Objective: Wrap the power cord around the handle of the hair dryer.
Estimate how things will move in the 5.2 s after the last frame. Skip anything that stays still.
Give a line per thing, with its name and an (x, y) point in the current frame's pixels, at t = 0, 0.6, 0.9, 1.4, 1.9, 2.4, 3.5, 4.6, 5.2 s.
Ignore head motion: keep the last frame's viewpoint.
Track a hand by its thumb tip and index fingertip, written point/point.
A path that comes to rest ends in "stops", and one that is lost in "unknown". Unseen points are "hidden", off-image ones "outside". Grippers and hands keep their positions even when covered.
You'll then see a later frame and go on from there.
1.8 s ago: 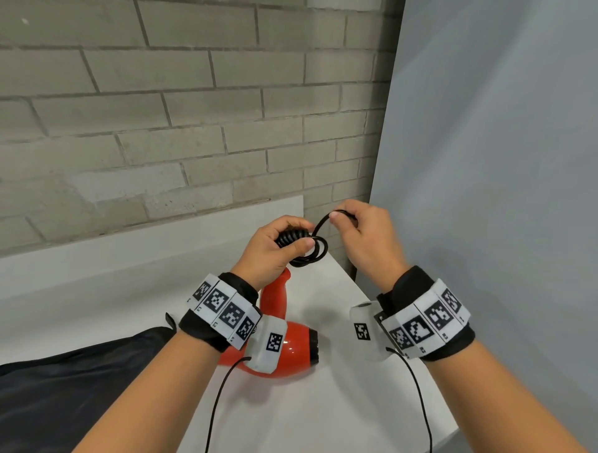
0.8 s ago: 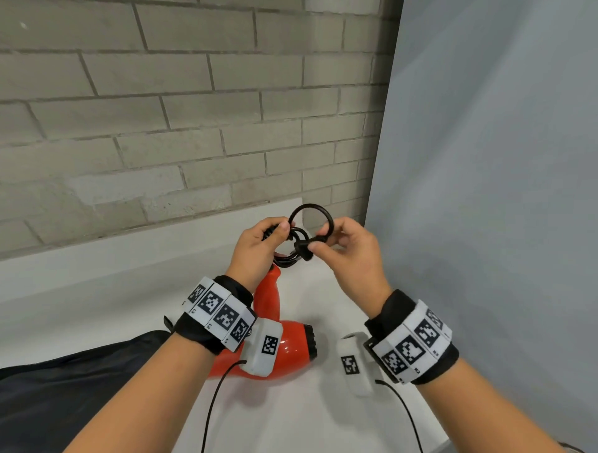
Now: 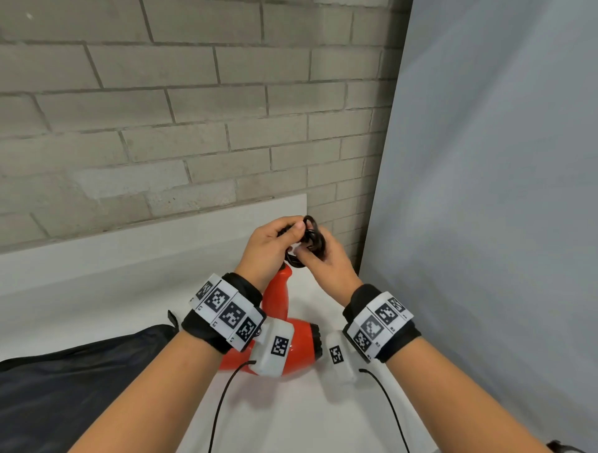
red hair dryer: (288, 338) (285, 340) (286, 339) (281, 337) (285, 338) (289, 340) (291, 343) (295, 339) (299, 317)
black power cord: (307, 242) (300, 245) (303, 241) (288, 238) (300, 229) (310, 233) (307, 242) (321, 242) (327, 247)
left hand: (301, 222)/(311, 218) (312, 239)/(311, 230) (311, 230)/(306, 222) (290, 223)/(292, 214) (293, 216)/(304, 210) (296, 216)/(310, 209) (327, 256)/(320, 231) (327, 254)/(330, 234) (334, 257)/(340, 233)
right hand: (294, 247)/(296, 236) (331, 232)/(325, 236) (334, 213)/(331, 219) (314, 240)/(304, 231) (310, 226)/(314, 217) (318, 224)/(327, 220) (318, 248)/(307, 236) (309, 353)/(302, 321) (312, 349)/(305, 296)

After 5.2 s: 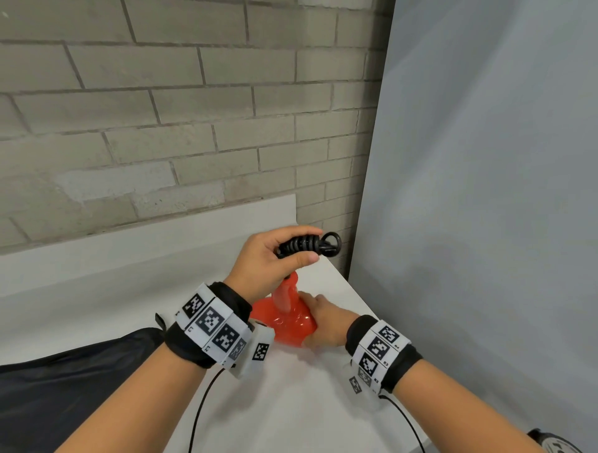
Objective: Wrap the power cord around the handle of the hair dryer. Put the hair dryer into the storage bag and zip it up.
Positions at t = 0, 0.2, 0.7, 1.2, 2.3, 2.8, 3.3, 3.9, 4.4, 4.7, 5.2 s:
red hair dryer: (285, 316) (303, 302) (314, 303) (315, 304) (297, 310) (297, 310) (297, 310) (297, 310) (297, 310) (297, 310) (300, 301)
black power cord: (309, 245) (286, 250) (241, 316) (236, 322) stops
black zippered storage bag: (60, 392) (60, 392) (60, 392) (60, 392) outside (18, 403) (60, 378) (31, 383) (63, 377) (26, 344) (66, 347)
left hand: (318, 255)/(323, 231) (282, 237)/(287, 229) (231, 302)/(232, 305) (229, 324)/(222, 314) (91, 312)/(107, 313) (119, 351)/(146, 344) (120, 345)/(119, 309) (93, 359)/(79, 319) (86, 396)/(99, 333) (72, 357)/(69, 307) (108, 376)/(111, 305)
right hand: (300, 348)/(294, 296) (317, 344)/(317, 289) (335, 330)/(321, 295) (328, 333)/(311, 294) (125, 335)/(124, 328) (172, 312)/(163, 312) (194, 335)/(181, 343) (177, 352)/(152, 333) (187, 332)/(192, 309) (254, 311)/(265, 298) (267, 320)/(278, 318)

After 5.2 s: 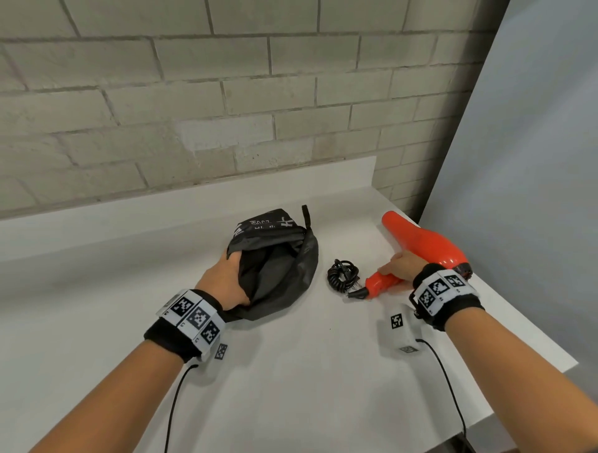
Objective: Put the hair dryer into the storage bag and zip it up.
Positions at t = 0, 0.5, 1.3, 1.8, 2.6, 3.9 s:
red hair dryer: (423, 250) (429, 178) (324, 211) (334, 211) (311, 231) (304, 242)
black power cord: (343, 276) (315, 266) (328, 275) (329, 278) hidden hidden
black zippered storage bag: (274, 263) (289, 286) (283, 267) (280, 263) (306, 265) (287, 250)
left hand: (251, 303)/(242, 245) (267, 306)/(278, 263) (231, 245)/(245, 224) (230, 223)/(254, 199) (289, 205)/(304, 194) (262, 244)/(260, 178)
right hand: (376, 270)/(385, 269) (364, 216)/(384, 190) (343, 271)/(325, 265) (347, 273)/(325, 260) (321, 274)/(302, 263) (366, 261)/(368, 254)

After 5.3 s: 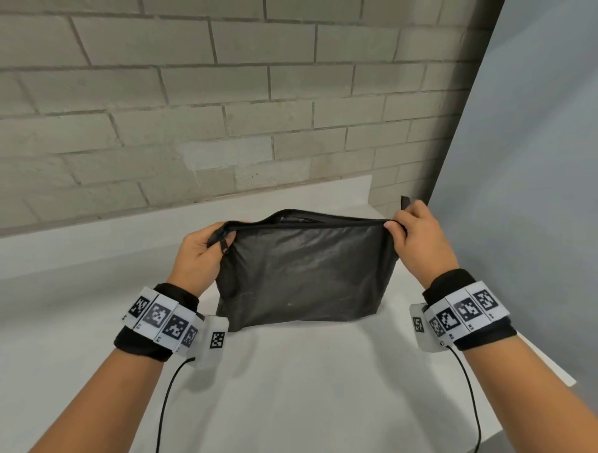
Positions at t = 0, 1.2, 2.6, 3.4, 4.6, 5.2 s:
black zippered storage bag: (306, 271) (274, 285) (310, 271) (333, 265) (341, 231) (340, 231)
left hand: (233, 233)/(245, 217) (259, 245)/(270, 235) (226, 260)/(246, 258) (263, 249)/(271, 230) (287, 217)/(288, 205) (290, 222)/(285, 215)
right hand: (388, 220)/(391, 226) (276, 223)/(279, 232) (386, 235)/(389, 219) (421, 226)/(404, 236) (376, 205)/(367, 192) (381, 206)/(371, 199)

